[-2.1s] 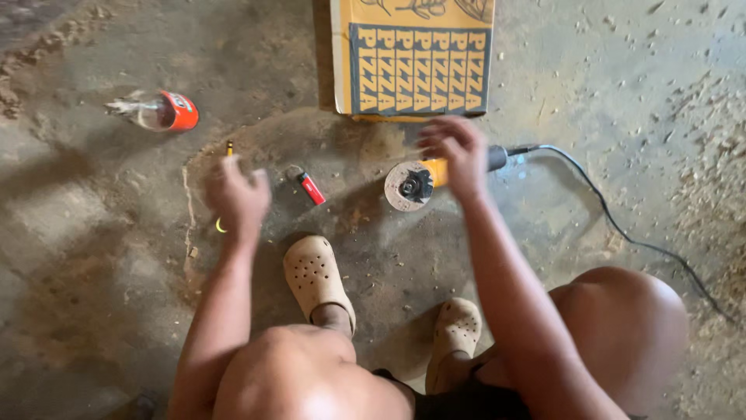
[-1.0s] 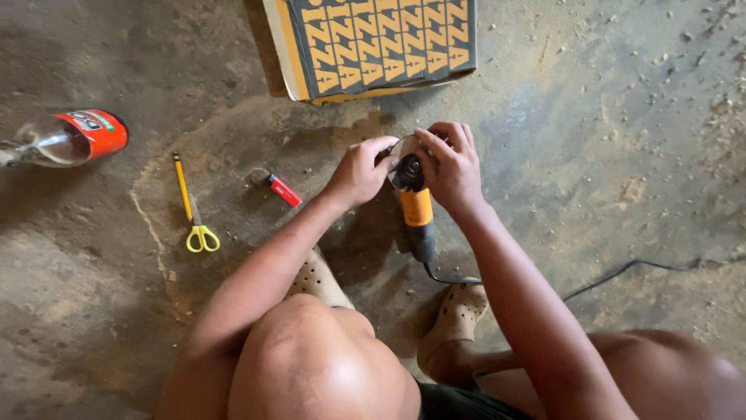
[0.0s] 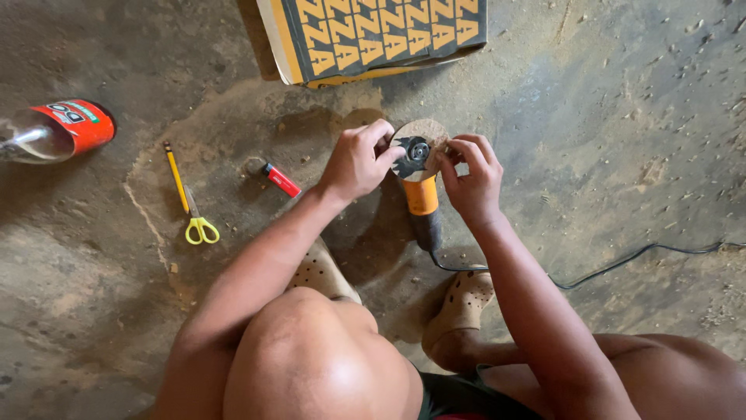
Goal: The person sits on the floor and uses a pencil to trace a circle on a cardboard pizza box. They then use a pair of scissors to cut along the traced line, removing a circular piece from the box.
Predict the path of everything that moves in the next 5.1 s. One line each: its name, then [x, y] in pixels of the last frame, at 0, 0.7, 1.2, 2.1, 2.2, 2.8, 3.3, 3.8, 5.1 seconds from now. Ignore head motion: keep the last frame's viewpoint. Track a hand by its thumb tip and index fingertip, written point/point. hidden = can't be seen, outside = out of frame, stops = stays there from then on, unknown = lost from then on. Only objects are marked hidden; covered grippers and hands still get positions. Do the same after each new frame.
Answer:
orange and black angle grinder: [421, 191] [422, 194] [419, 195] [423, 196] [423, 196] [433, 186] [437, 190] [435, 199] [420, 202]
yellow-handled scissors: [198, 220] [198, 220] [198, 220] [280, 202] [343, 208] [400, 203] [406, 191] [447, 224] hidden
left hand: [403, 149]/[389, 142] [398, 133]/[392, 138] [381, 149]/[378, 151] [274, 194]/[264, 175] [336, 201]/[335, 176] [426, 139]/[439, 124] [418, 139]/[427, 122] [427, 164]/[450, 147] [425, 135]/[435, 127]
right hand: [441, 153]/[450, 143] [420, 170]/[446, 138] [439, 153]/[445, 144] [339, 231]/[339, 210] [341, 217]/[340, 196] [408, 196]/[398, 199] [414, 186]/[409, 189] [453, 217]/[455, 215] [433, 155]/[438, 144]

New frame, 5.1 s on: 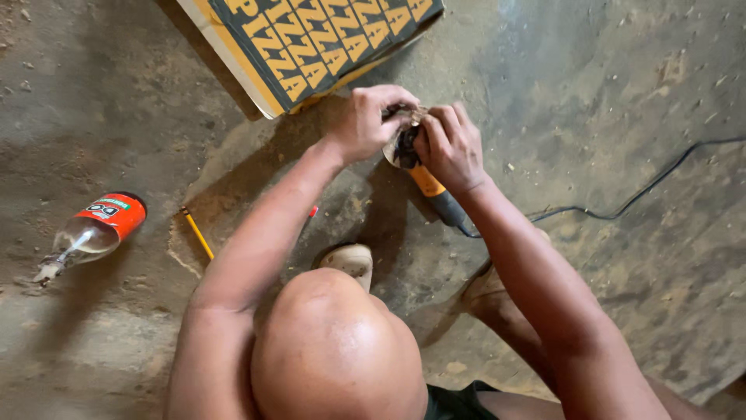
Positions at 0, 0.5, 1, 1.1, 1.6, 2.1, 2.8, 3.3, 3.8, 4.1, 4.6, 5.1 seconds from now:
left hand: [407, 114]/[414, 103] [407, 113]/[417, 99] [417, 110]/[417, 102] [415, 112]/[416, 105] [402, 117]/[394, 114] [403, 114]/[395, 114] [405, 114]/[395, 114] [403, 114]/[393, 114] [403, 115]/[393, 114] [404, 116]/[394, 114] [406, 115]/[399, 115] [407, 117]/[401, 117]
right hand: [422, 130]/[422, 119] [442, 114]/[441, 110] [453, 100]/[456, 102] [514, 92]/[508, 97] [466, 159]/[475, 150] [424, 117]/[432, 110] [421, 118]/[427, 117] [429, 126]/[434, 116] [418, 122]/[425, 116] [443, 104]/[450, 99] [437, 120]/[445, 106] [431, 113]/[431, 107]

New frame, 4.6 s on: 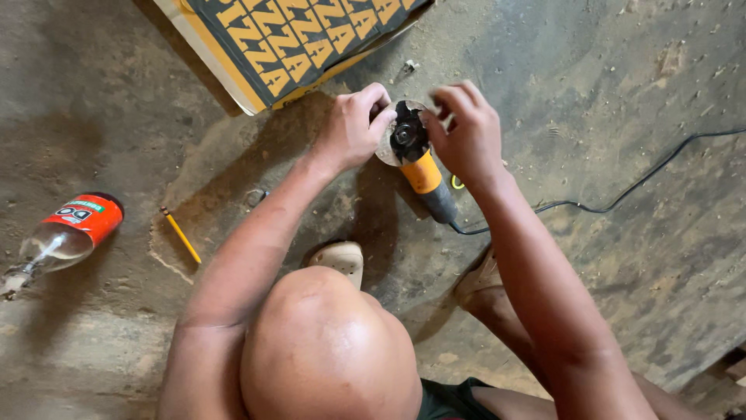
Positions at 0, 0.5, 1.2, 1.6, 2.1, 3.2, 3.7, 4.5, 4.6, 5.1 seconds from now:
yellow-handled scissors: [457, 180] [457, 180] [457, 180] [457, 180] [457, 180] [490, 154] [458, 155] [453, 133] [451, 135] [440, 123]
left hand: [393, 108]/[385, 108] [393, 111]/[387, 110] [400, 104]/[395, 101] [392, 109]/[386, 107] [404, 105]/[391, 106] [424, 131]/[408, 130] [412, 156]/[399, 169] [416, 136]/[401, 108] stops
right hand: [425, 115]/[433, 100] [419, 107]/[419, 101] [419, 106]/[426, 97] [476, 109]/[484, 108] [445, 101]/[446, 100] [467, 153]/[472, 148] [448, 155]/[467, 149] [438, 137]/[429, 152] [437, 137]/[428, 152] [430, 134]/[428, 141]

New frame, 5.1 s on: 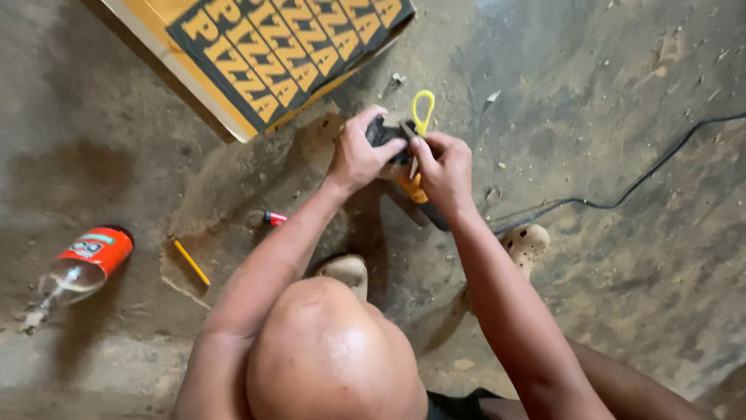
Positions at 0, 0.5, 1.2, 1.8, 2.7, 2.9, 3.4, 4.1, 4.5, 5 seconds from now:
yellow-handled scissors: [418, 136] [431, 149] [432, 150] [419, 142] [424, 128] [420, 144] [415, 138] [408, 132] [399, 131] [425, 126]
right hand: [419, 143]/[419, 150] [425, 147]/[420, 161] [425, 148]/[421, 164] [419, 145]/[415, 161] [420, 131]/[417, 153] [418, 144]/[416, 157] [417, 145]/[417, 164] [405, 137]/[407, 150] [398, 137]/[398, 149] [422, 135]/[417, 149]

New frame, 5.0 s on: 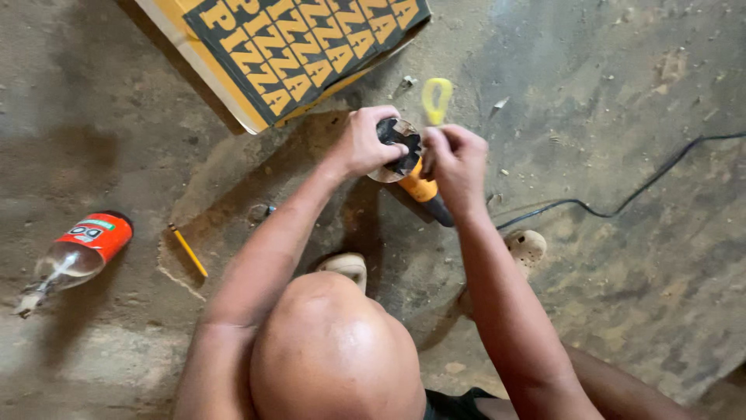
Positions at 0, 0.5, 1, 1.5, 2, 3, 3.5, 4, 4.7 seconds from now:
orange and black angle grinder: [417, 183] [419, 182] [413, 180] [430, 196] [422, 199] stops
yellow-handled scissors: [434, 126] [449, 138] [454, 150] stops
left hand: [405, 149]/[398, 129] [401, 112]/[395, 119] [373, 147]/[362, 100] [390, 147]/[392, 117] [387, 167]/[386, 135] [392, 171]/[386, 123] [390, 172]/[394, 126] [392, 171]/[390, 124] [391, 170]/[387, 127]
right hand: [431, 135]/[425, 148] [439, 155]/[446, 132] [412, 144]/[408, 131] [414, 148]/[421, 140] [473, 100]/[462, 116] [421, 154]/[416, 150] [422, 156]/[419, 146] [419, 155]/[420, 147] [418, 162]/[422, 164]

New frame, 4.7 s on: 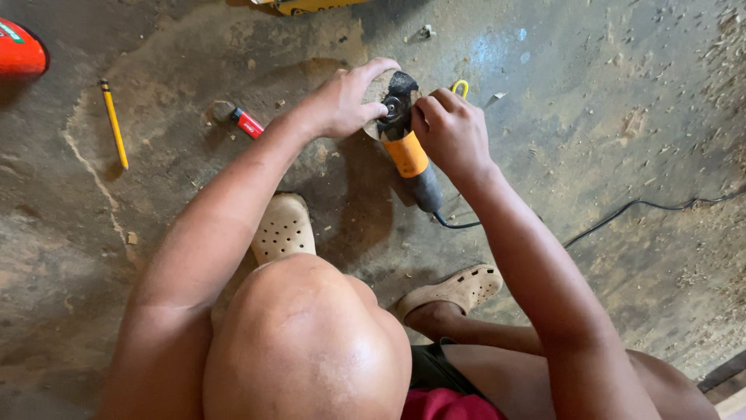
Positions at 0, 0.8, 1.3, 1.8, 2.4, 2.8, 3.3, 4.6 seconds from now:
left hand: [383, 111]/[394, 63] [387, 109]/[396, 59] [386, 112]/[401, 60] [385, 112]/[401, 60] [385, 111]/[394, 62] [388, 110]/[395, 57] [387, 111]/[395, 60] [386, 103]/[400, 48]
right hand: [415, 107]/[420, 110] [414, 111]/[421, 106] [418, 117]/[419, 87] [417, 106]/[421, 95] [413, 116]/[418, 106] [416, 109]/[420, 107] [443, 95]/[440, 92] [413, 95]/[420, 90]

